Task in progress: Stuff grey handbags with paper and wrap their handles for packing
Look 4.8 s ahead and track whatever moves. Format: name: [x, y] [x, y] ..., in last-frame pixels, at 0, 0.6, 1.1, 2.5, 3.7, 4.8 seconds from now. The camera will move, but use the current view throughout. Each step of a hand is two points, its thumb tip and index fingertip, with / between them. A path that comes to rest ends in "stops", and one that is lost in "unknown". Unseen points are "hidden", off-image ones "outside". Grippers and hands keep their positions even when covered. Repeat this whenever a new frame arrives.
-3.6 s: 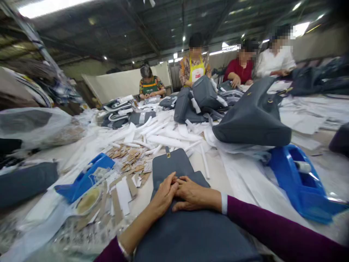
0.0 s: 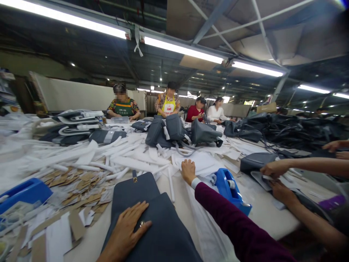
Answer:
grey flap handbag with gold buckle: [146, 222] [146, 222] [146, 222] outside [141, 240] [144, 234]
white tissue paper sheet: [196, 162] [204, 143] [190, 150] [148, 217] [145, 212] [141, 213]
left hand: [148, 221]/[149, 205] [147, 223]/[148, 208] [147, 224]/[148, 210] [105, 201]/[128, 194] [117, 192]/[128, 193] [111, 216]/[92, 214]
right hand: [185, 168]/[183, 166] [211, 134]/[212, 135] [216, 134]/[216, 131] [123, 183]/[115, 172] [148, 214]/[139, 193] [135, 227]/[128, 208]

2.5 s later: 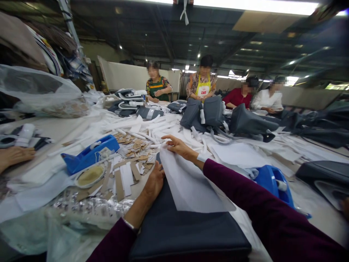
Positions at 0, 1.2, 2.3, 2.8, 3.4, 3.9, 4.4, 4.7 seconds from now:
grey flap handbag with gold buckle: [183, 222] [181, 197] [184, 192] stops
white tissue paper sheet: [188, 182] [187, 178] [183, 179] [183, 178] [183, 188] [184, 191] [185, 190] [185, 188]
left hand: [158, 160]/[172, 160] [163, 156]/[169, 160] [163, 170]/[147, 166] [164, 163]/[173, 156] [177, 175]/[175, 168] [180, 177]/[174, 169] [182, 172]/[174, 170] [180, 168]/[174, 169]
right hand: [169, 150]/[162, 140] [187, 180]/[180, 162] [178, 185]/[171, 171] [177, 187]/[171, 170] [185, 176]/[180, 167] [183, 176]/[186, 169] [183, 176]/[187, 170] [184, 175]/[188, 171]

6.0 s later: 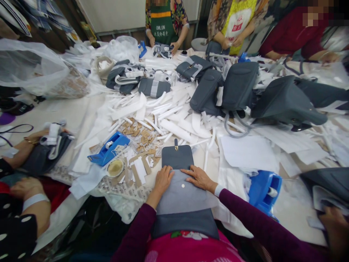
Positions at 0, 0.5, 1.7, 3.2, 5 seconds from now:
left hand: [173, 172]/[173, 171] [152, 172]/[153, 171] [189, 186]/[188, 173] [181, 181]/[183, 171] unknown
right hand: [186, 180]/[182, 170] [186, 179]/[182, 171] [223, 214]/[218, 200] [195, 198]/[198, 183] [177, 173]/[181, 166]

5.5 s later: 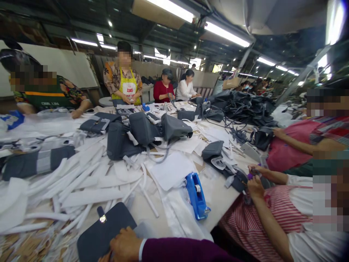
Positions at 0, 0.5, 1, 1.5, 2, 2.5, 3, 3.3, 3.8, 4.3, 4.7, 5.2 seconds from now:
grey flap handbag with gold buckle: [115, 242] [115, 242] [115, 242] [115, 242] [115, 242] [115, 242] [115, 242] outside outside hidden hidden hidden
white tissue paper sheet: [137, 240] outside outside stops
thin white foam stick: [149, 202] [149, 202] [148, 200] [143, 208] outside outside outside outside hidden hidden hidden hidden
right hand: outside/[115, 250] [114, 261]/[114, 251] [154, 208]/[155, 209] [152, 212]/[150, 213] [125, 239]/[118, 250] outside/[113, 260] [117, 255]/[114, 250] [103, 227]/[101, 220] outside outside outside outside

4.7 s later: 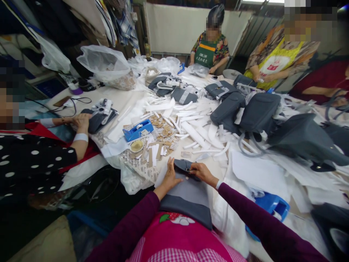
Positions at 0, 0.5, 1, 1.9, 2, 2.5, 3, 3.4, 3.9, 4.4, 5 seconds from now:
left hand: [183, 180]/[175, 160] [181, 181]/[178, 167] [177, 179]/[178, 167] [172, 177]/[178, 168] [173, 177]/[179, 168] [178, 181]/[188, 171] [184, 187]/[191, 173] [189, 188]/[193, 176] [187, 188]/[192, 178] [188, 188]/[193, 178] [189, 186]/[194, 176]
right hand: [191, 172]/[191, 173] [191, 177]/[192, 180] [190, 180]/[190, 182] [182, 179]/[182, 179] [182, 178]/[182, 179] [190, 179]/[187, 176] [222, 201]/[218, 203] [215, 195]/[217, 202] [216, 195]/[217, 201] [216, 192]/[214, 190] [223, 186]/[220, 183]

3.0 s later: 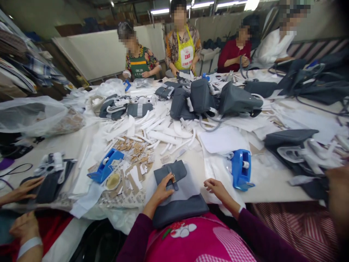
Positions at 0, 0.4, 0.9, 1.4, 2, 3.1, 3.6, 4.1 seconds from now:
grey flap handbag with gold buckle: [177, 194] [178, 194] [179, 194] [179, 194] [179, 193] [169, 166] [178, 193] [179, 193]
left hand: [173, 192]/[174, 176] [177, 191]/[177, 178] [176, 192]/[177, 179] [177, 191]/[178, 179] [177, 188]/[178, 177] [174, 163]/[173, 160] [173, 189]/[176, 177] [173, 191]/[176, 178]
right hand: [206, 183]/[205, 186] [198, 182]/[202, 187] [200, 181]/[203, 186] [198, 179]/[197, 178] [201, 170]/[199, 169] unknown

